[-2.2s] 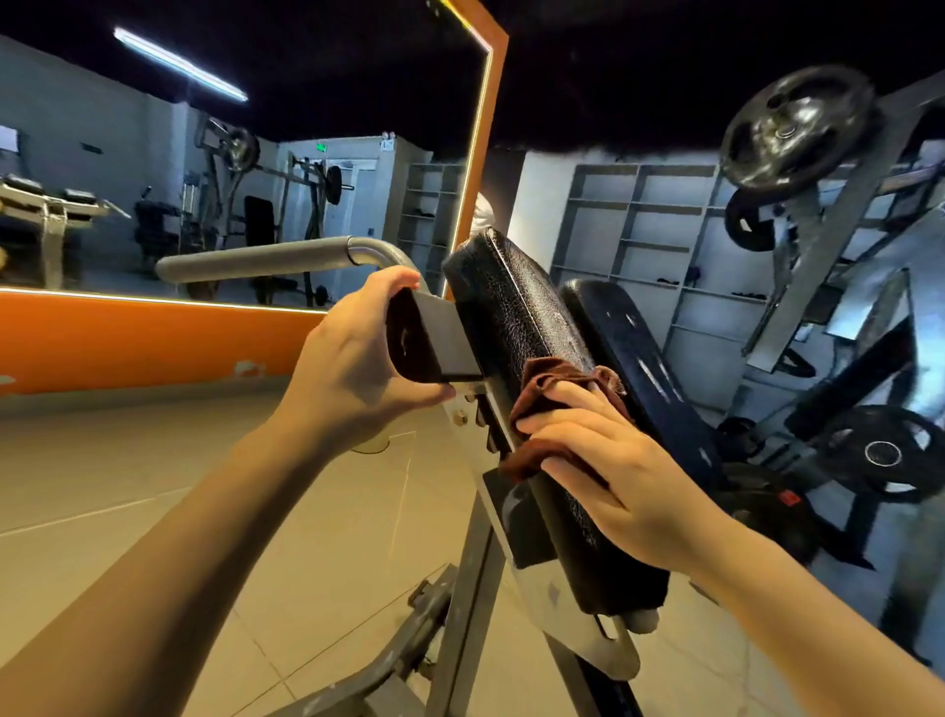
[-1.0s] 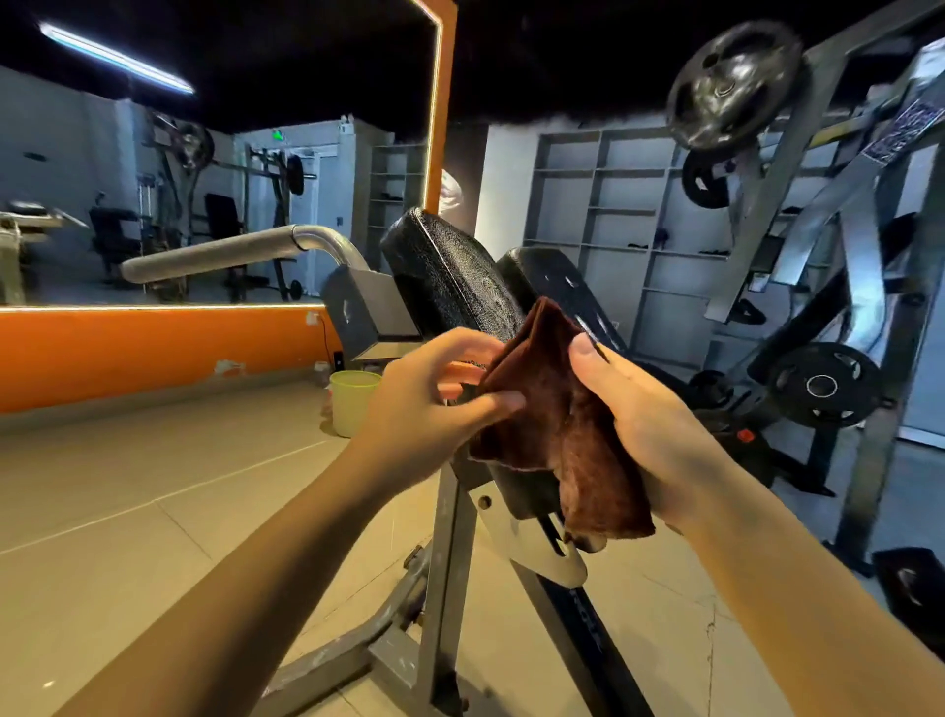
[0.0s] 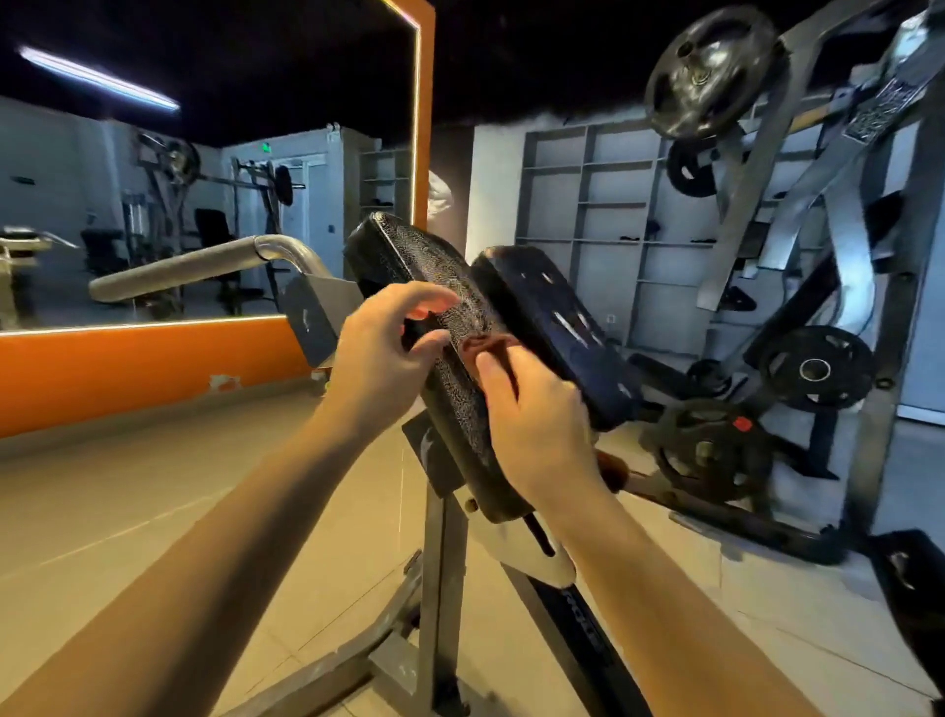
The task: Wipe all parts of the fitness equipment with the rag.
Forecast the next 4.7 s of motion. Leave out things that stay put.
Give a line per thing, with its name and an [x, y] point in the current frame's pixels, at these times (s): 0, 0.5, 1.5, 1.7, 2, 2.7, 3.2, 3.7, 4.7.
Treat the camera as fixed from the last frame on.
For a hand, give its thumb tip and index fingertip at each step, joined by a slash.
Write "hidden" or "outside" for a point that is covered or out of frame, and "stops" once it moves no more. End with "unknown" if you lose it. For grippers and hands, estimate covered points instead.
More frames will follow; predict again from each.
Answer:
dark reddish-brown rag: [487, 352] [465, 381] [464, 436] [448, 403] [437, 413] [420, 335] [478, 413] [409, 312] [305, 281]
left hand: [450, 331]/[458, 297] [436, 405]/[426, 387] [401, 382]/[398, 371] [406, 387]/[401, 381] [404, 389]/[399, 384] [359, 400]/[357, 373] [370, 356]/[305, 264] [362, 354]/[305, 271] [313, 356]/[278, 268]
right hand: [483, 350]/[479, 375] [450, 444]/[442, 385] [480, 342]/[475, 339] [437, 402]/[460, 356] [449, 395]/[465, 373] [433, 388]/[413, 352] [488, 480]/[468, 455] [427, 372]/[409, 346] [321, 331]/[306, 305]

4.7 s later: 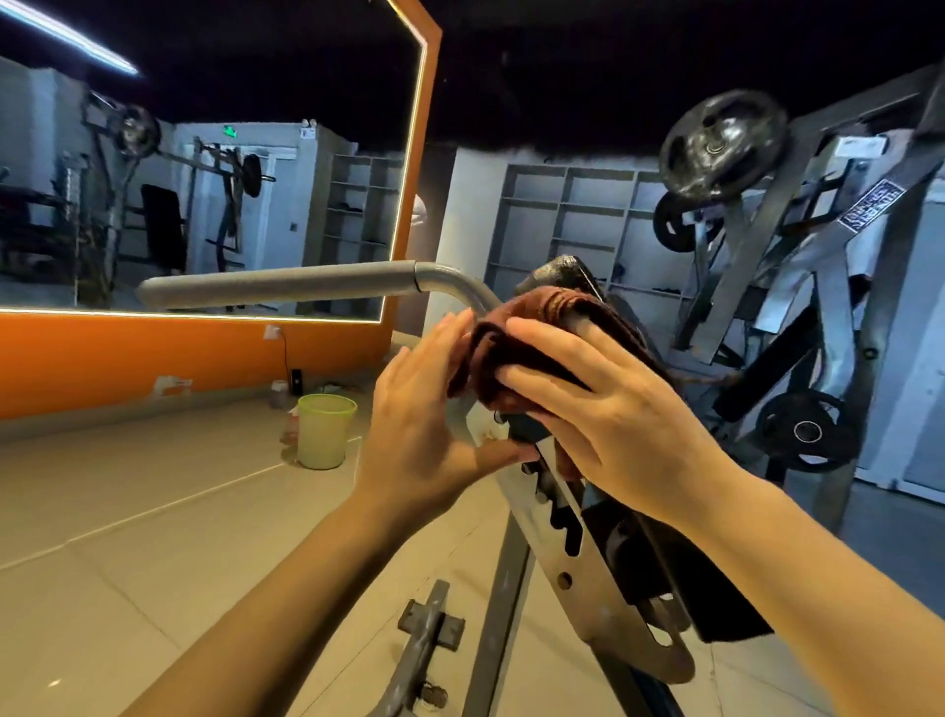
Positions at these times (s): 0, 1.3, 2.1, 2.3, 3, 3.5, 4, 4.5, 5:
dark reddish-brown rag: [517, 333] [603, 445] [661, 526] [665, 497] [679, 546] [672, 543] [616, 429] [835, 708] outside
left hand: [549, 435]/[483, 313] [545, 436]/[492, 333] [589, 607]/[581, 518] [599, 579]/[590, 499] [565, 547]/[579, 485] [596, 546]/[593, 480] [607, 525]/[599, 447] outside/[814, 649] [935, 709]/outside
right hand: [540, 399]/[506, 361] [634, 458]/[613, 429] [664, 601]/[627, 562] [646, 571]/[613, 536] [670, 615]/[629, 583] [680, 597]/[644, 562] [648, 465]/[614, 431] [847, 703]/[780, 668] outside

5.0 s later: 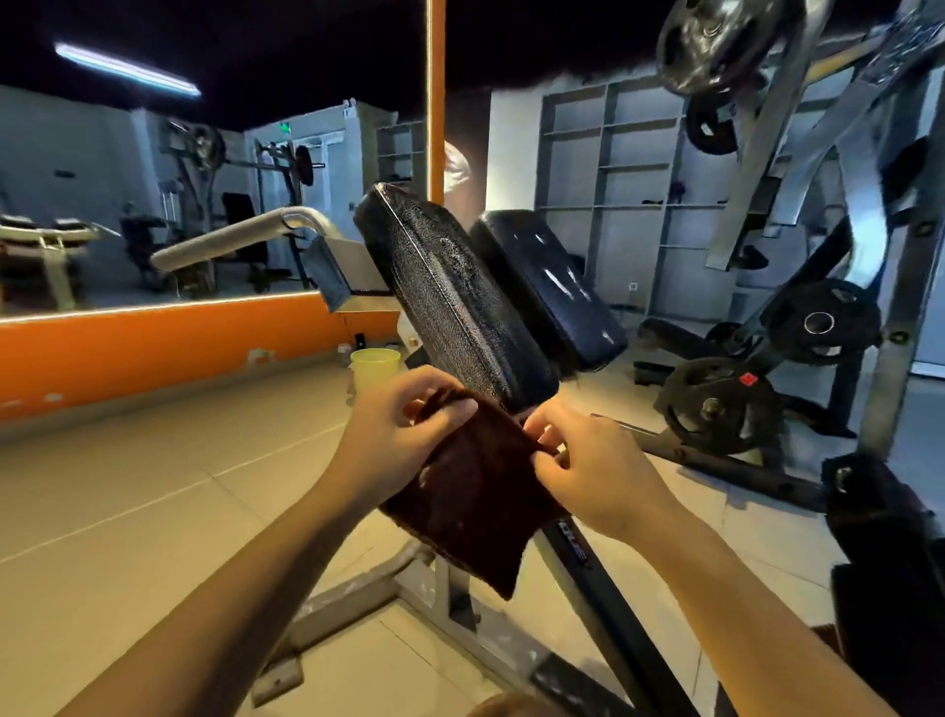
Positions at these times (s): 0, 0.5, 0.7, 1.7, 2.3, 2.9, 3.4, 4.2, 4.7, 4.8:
dark reddish-brown rag: [475, 488] [552, 437] [510, 372] [521, 360] [421, 215] [403, 225] [462, 299] [456, 302] [382, 197] [380, 200]
left hand: [474, 405]/[474, 404] [529, 391]/[506, 392] [498, 335]/[472, 344] [386, 294]/[332, 216] [382, 296]/[340, 234] [385, 308]/[326, 236] [371, 311]/[315, 244] [375, 297]/[324, 228] [367, 293]/[322, 224] [362, 297]/[320, 228]
right hand: [523, 447]/[515, 434] [605, 358]/[592, 360] [522, 321]/[522, 318] [521, 331]/[544, 331] [421, 185]/[425, 190] [380, 242]/[353, 221] [446, 348]/[424, 308] [436, 287]/[446, 269] [320, 214]/[334, 206] [330, 237]/[342, 221]

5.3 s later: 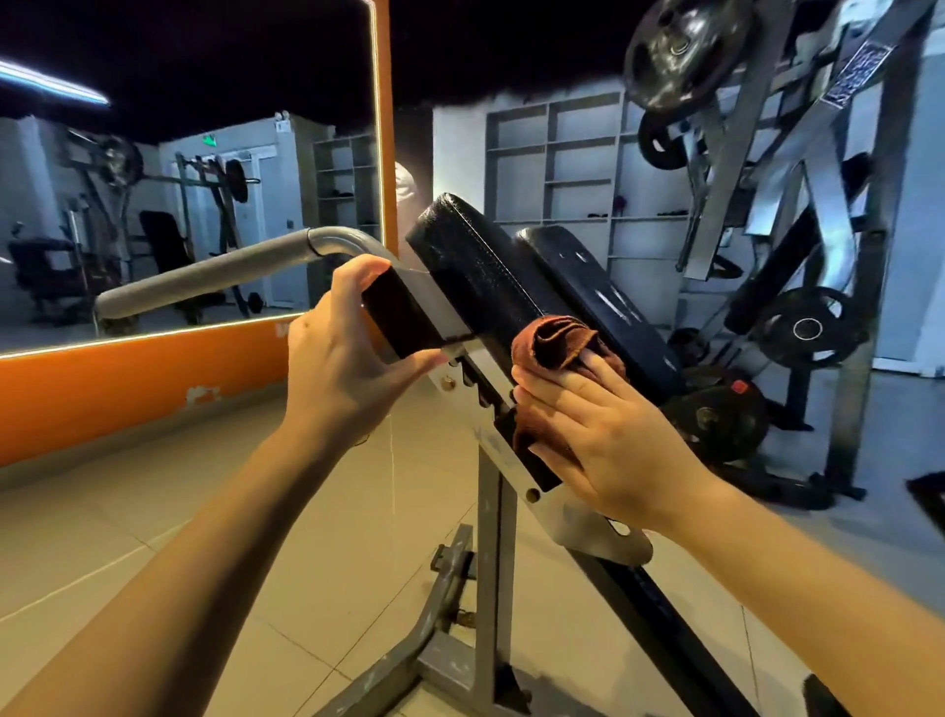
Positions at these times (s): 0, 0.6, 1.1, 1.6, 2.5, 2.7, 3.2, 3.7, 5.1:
dark reddish-brown rag: [554, 352] [582, 398] [432, 246] [434, 221] [429, 218] [396, 225] [477, 300] [563, 477] [495, 432]
left hand: [450, 352]/[383, 266] [448, 353]/[388, 276] [449, 348]/[389, 272] [448, 350]/[389, 273] [449, 349]/[387, 276] [445, 351]/[385, 278] [449, 357]/[385, 281] [445, 349]/[386, 282] [430, 432]/[380, 365]
right hand: [531, 442]/[515, 395] [573, 416]/[588, 365] [428, 267]/[439, 211] [455, 277]/[432, 239] [467, 252]/[439, 223] [417, 255]/[406, 251] [483, 346]/[475, 323] [568, 505]/[565, 460] [505, 462]/[497, 426]

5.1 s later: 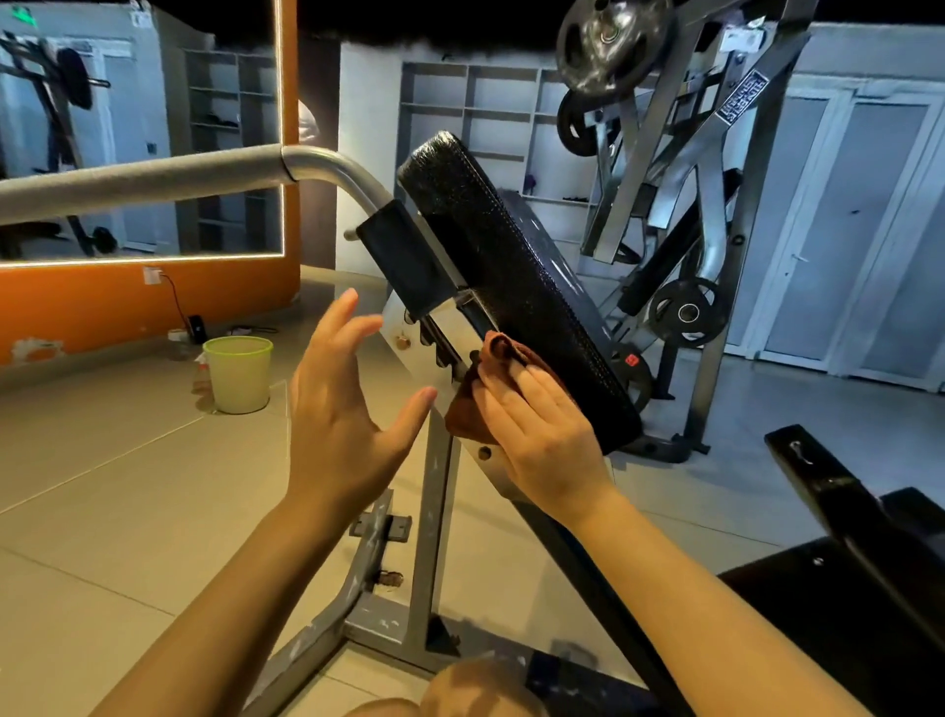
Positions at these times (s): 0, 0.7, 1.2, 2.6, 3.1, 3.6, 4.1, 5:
dark reddish-brown rag: [480, 387] [509, 434] [361, 232] [436, 306] [420, 183] [566, 436] [435, 135] [586, 524]
left hand: [440, 382]/[383, 309] [439, 328]/[361, 223] [337, 278]/[327, 204] [350, 259]/[349, 193] [351, 269]/[334, 173] [432, 388]/[406, 307] [395, 283]/[366, 198] [584, 414]/[586, 385]
right hand: [489, 416]/[482, 381] [524, 463]/[510, 420] [381, 248]/[383, 193] [443, 301]/[447, 262] [437, 233]/[425, 195] [583, 478]/[559, 428] [471, 157]/[444, 110] [572, 431]/[582, 386]

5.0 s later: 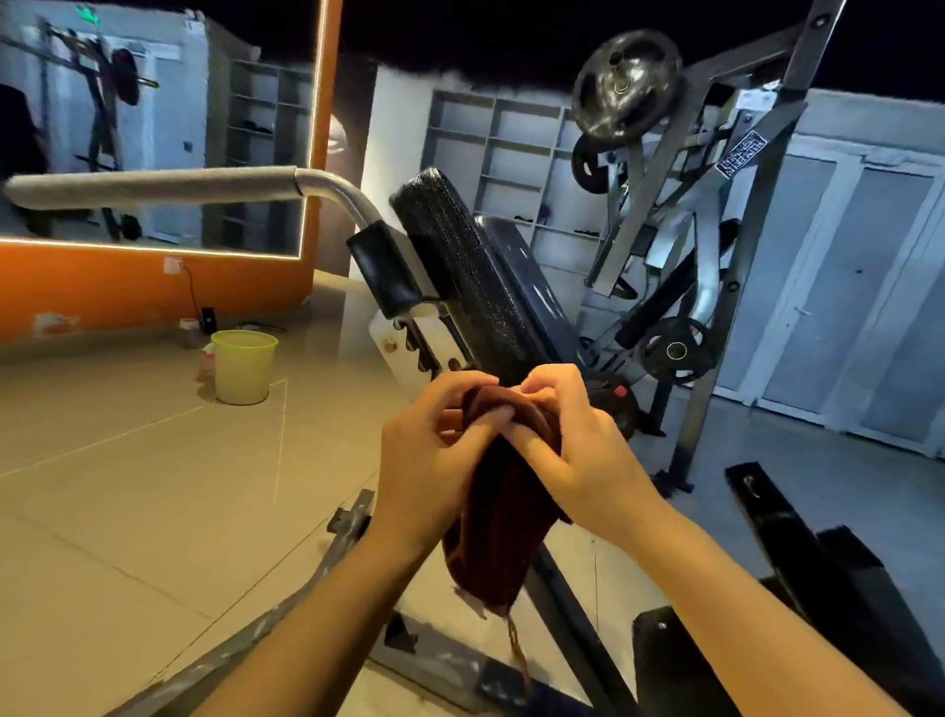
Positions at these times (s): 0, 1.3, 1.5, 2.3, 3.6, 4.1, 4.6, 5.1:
dark reddish-brown rag: [499, 495] [499, 536] [517, 493] [414, 266] [453, 374] [468, 448] [202, 432] outside
left hand: [508, 407]/[509, 382] [527, 428]/[523, 394] [529, 370]/[525, 365] [388, 184]/[376, 184] [403, 328]/[405, 325] [422, 376]/[433, 374] [158, 227]/[167, 225] outside
right hand: [499, 421]/[511, 385] [515, 439]/[512, 419] [539, 380]/[532, 347] [427, 201]/[420, 145] [474, 346]/[465, 300] [527, 459]/[529, 402] [282, 256]/[274, 247] outside

